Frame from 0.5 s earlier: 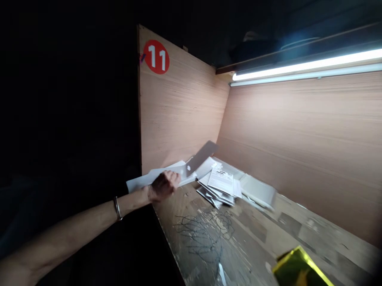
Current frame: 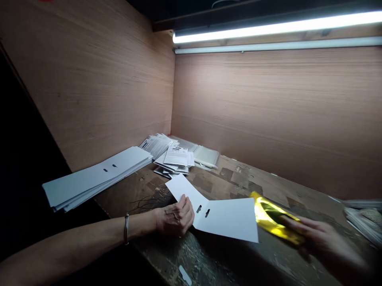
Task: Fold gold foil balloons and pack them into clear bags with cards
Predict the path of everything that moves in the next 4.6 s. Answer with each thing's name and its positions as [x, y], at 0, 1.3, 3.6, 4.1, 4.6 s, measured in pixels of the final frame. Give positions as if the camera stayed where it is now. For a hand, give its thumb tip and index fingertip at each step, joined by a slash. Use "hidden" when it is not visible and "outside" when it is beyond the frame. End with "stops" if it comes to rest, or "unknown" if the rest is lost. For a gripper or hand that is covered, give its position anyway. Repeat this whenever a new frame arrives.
white folding printed card: [212, 214] [241, 243] hidden [261, 228] [261, 227]
clear plastic bag: hidden hidden hidden [222, 224] [226, 235]
left hand: [188, 219]/[194, 210] [238, 274]/[243, 230] unknown

